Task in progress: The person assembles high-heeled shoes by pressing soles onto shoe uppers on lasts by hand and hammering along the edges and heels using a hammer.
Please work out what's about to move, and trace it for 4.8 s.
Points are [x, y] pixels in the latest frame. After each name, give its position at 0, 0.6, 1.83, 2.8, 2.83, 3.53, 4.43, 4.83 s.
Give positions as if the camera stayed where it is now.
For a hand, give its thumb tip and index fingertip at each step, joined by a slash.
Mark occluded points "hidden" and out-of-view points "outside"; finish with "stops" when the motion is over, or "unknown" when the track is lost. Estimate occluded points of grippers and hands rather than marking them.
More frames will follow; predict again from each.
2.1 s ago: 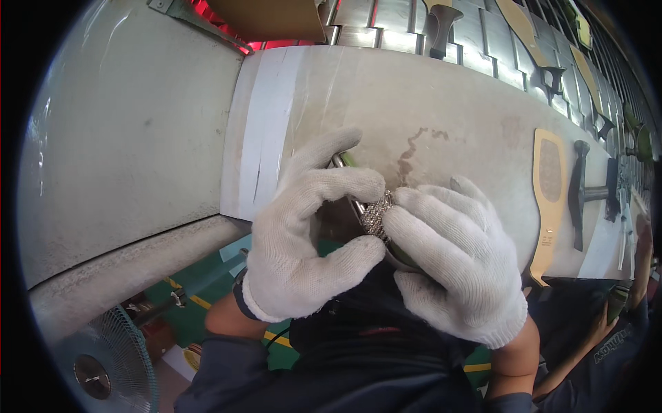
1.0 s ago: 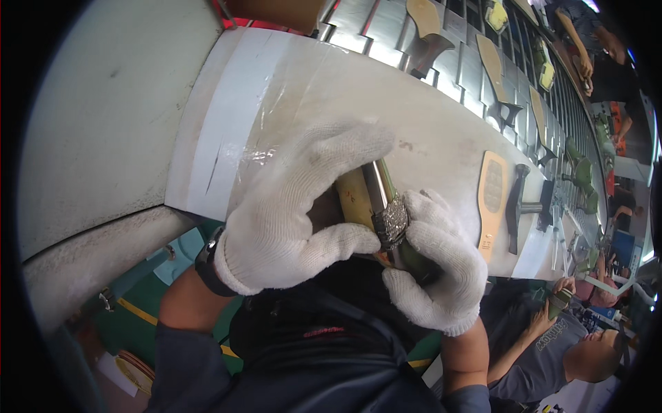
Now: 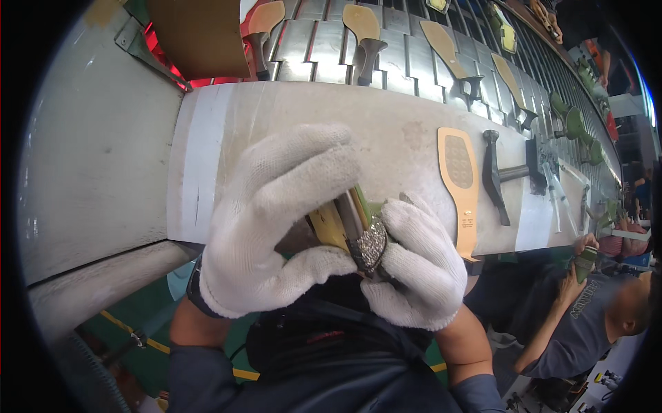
green shoe last with rhinestone-strap upper: [362, 237] [346, 210] [340, 208] [353, 212] [358, 215] [379, 310] [377, 317] [380, 317]
left hand: [354, 274]/[346, 157] [324, 203]/[318, 130] [329, 203]/[323, 137] [359, 201]/[341, 125] [366, 198]/[348, 128] [407, 280]/[393, 238] [413, 297]/[401, 253] [413, 295]/[402, 253]
right hand: [368, 281]/[370, 246] [360, 250]/[360, 202] [362, 251]/[344, 200] [371, 266]/[387, 209] [375, 265]/[399, 209] [392, 327]/[411, 311] [405, 336]/[408, 325] [411, 342]/[410, 326]

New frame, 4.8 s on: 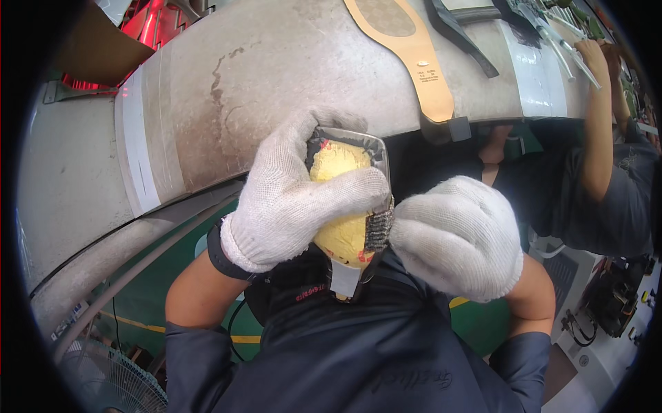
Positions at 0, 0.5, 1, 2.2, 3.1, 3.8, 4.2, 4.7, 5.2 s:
green shoe last with rhinestone-strap upper: [350, 222] [356, 225] [354, 225] [313, 247] [330, 239] [342, 225] [349, 208] [350, 194] [330, 201]
left hand: [383, 178]/[358, 129] [395, 186]/[370, 142] [385, 200]/[366, 138] [310, 335]/[247, 238] [308, 318]/[272, 239] [346, 281]/[296, 202] [366, 225]/[335, 175] [361, 175]/[331, 152] [292, 152]/[308, 134]
right hand: [414, 255]/[396, 228] [415, 259]/[406, 236] [413, 236]/[412, 231] [354, 279]/[355, 258] [351, 289]/[357, 271] [371, 264]/[381, 252] [397, 241]/[409, 231] [394, 246]/[398, 203] [377, 255]/[372, 225]

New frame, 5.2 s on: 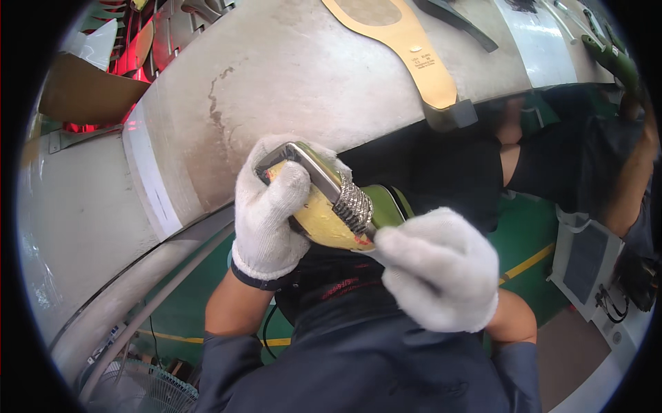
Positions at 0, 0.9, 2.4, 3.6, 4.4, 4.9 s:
green shoe last with rhinestone-strap upper: [339, 209] [357, 233] [402, 230] [207, 31] [228, 14] [165, 57]
tan sole with metallic high heel: [416, 52] [416, 52] [416, 52] [416, 52] [445, 72] [500, 166]
left hand: [293, 167]/[310, 143] [331, 167]/[347, 145] [414, 178]/[398, 155] outside unknown
right hand: [395, 256]/[383, 229] [390, 253]/[393, 222] [440, 248]/[435, 207] outside [502, 141]/[488, 146] [442, 191]/[410, 169]

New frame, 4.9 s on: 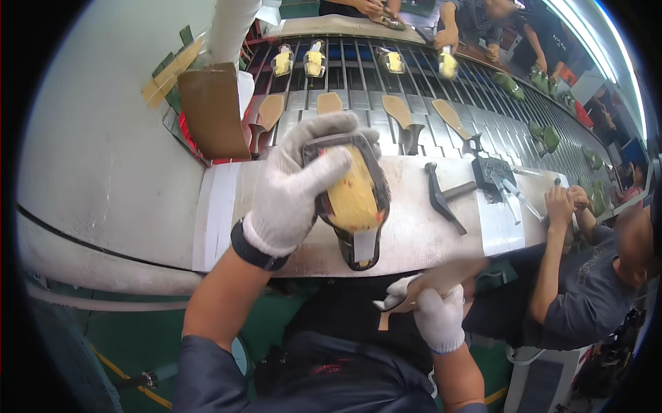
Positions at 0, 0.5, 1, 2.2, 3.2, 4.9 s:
green shoe last with rhinestone-strap upper: [352, 198] [352, 184] [340, 192] [328, 202] [309, 206] [315, 199]
tan sole with metallic high heel: [440, 281] [374, 247] [360, 240] [373, 203] [355, 198] [310, 229]
left hand: [341, 149]/[347, 117] [344, 196]/[375, 160] [369, 246]/[372, 180] [329, 125]/[377, 129] [321, 168]/[351, 132] [292, 237]/[289, 210]
right hand: [411, 292]/[397, 280] [374, 251]/[351, 251] [366, 258]/[345, 261] [388, 202]/[362, 214] [373, 207]/[355, 209] [340, 237]/[337, 222]

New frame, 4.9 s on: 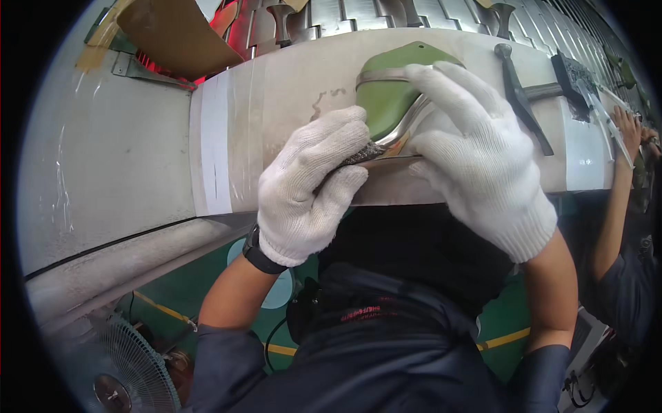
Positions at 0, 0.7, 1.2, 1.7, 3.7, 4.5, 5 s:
green shoe last with rhinestone-strap upper: [393, 103] [392, 92] [392, 121] [347, 135] [395, 167] [398, 166] [390, 165]
tan sole with metallic high heel: [393, 155] [406, 143] [435, 149] [375, 174] [431, 161] [431, 160] [423, 148]
left hand: [362, 167]/[353, 125] [375, 147]/[371, 127] [432, 47]/[425, 29] [290, 58]/[389, 89] [428, 40]/[437, 53] [434, 40]/[436, 49] [406, 31]/[409, 36]
right hand: [435, 160]/[435, 142] [427, 149]/[431, 126] [497, 98]/[509, 37] [410, 204]/[375, 147] [418, 90]/[444, 75] [394, 114]/[411, 89] [384, 148]/[416, 126]

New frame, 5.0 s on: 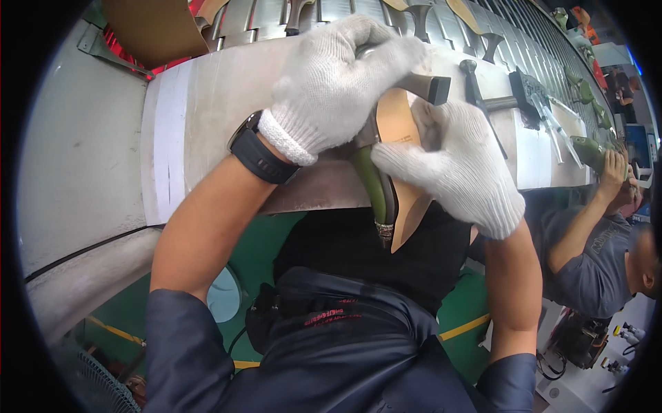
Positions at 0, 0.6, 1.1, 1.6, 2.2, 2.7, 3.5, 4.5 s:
green shoe last with rhinestone-strap upper: [370, 170] [357, 125] [361, 122] [365, 128] [364, 125] [383, 125] [380, 123] [400, 118]
tan sole with metallic high heel: [403, 155] [356, 167] [351, 173] [356, 181] [354, 177] [379, 164] [368, 186] [422, 105]
dark cobbler's hammer: [484, 105] [484, 105] [484, 105] [484, 105] [484, 105] [484, 105] [484, 105] [494, 144]
left hand: [403, 46]/[398, 51] [314, 196]/[305, 160] [334, 170]/[327, 137] [329, 172]/[331, 163] [330, 184]/[336, 154] [346, 174]/[349, 105] [368, 150]/[360, 91] [396, 152]/[424, 70]
right hand: [370, 153]/[392, 135] [400, 153]/[398, 97] [373, 163]/[387, 146] [360, 169]/[384, 156] [377, 175]/[389, 145] [417, 158]/[435, 91] [409, 139]/[411, 83] [450, 135]/[453, 105]

